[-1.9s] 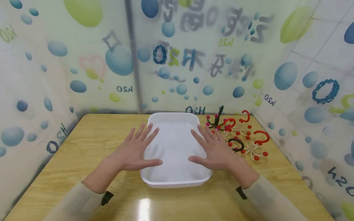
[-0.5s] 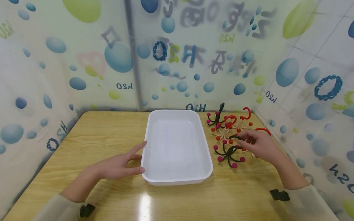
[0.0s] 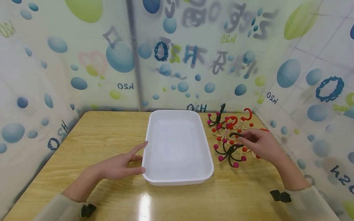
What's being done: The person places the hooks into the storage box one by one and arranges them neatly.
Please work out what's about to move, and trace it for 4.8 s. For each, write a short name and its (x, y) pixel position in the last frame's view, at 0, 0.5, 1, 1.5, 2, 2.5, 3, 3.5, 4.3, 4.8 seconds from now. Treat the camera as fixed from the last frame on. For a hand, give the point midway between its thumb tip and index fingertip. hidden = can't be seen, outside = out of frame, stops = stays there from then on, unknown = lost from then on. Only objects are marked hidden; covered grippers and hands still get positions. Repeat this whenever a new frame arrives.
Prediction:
black multi-arm hook with pink balls: (231, 149) (221, 133) (184, 124) (170, 124) (167, 125) stops
right hand: (236, 138) (224, 118) (184, 109) (168, 110) (165, 112) (170, 110) (203, 112) (247, 119) (264, 134) (265, 134)

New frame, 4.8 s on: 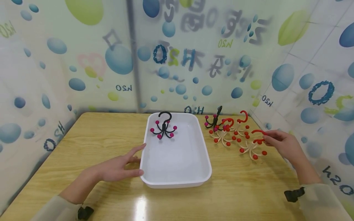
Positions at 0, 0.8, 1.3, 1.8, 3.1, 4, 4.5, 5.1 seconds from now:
red and cream multi-arm hook: (252, 145) (247, 144) (231, 141) (206, 131) (183, 126) stops
right hand: (260, 135) (255, 132) (238, 129) (210, 117) (186, 115) (189, 115) (196, 121) (208, 130)

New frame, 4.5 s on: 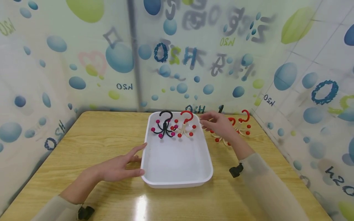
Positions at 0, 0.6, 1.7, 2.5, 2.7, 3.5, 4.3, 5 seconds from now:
red and cream multi-arm hook: (223, 138) (223, 138) (225, 133) (228, 131) (228, 132) (204, 134) (168, 136) (165, 140)
right hand: (197, 121) (209, 130) (230, 119) (232, 119) (232, 119) (207, 120) (173, 121) (167, 127)

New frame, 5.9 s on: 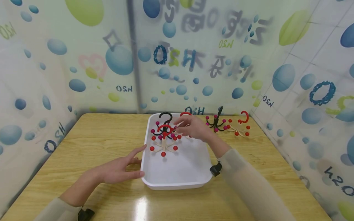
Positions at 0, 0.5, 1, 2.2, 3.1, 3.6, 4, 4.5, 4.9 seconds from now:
red and cream multi-arm hook: (239, 126) (239, 126) (239, 126) (239, 126) (244, 130) (226, 134) (203, 136) (186, 138) (184, 142)
right hand: (172, 128) (192, 134) (212, 141) (244, 115) (249, 118) (231, 120) (206, 122) (190, 125) (186, 129)

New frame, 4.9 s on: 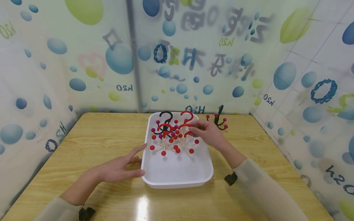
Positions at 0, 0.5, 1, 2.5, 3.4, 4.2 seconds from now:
right hand: (186, 128) (187, 131) (188, 131) (223, 113) (220, 107) (223, 111)

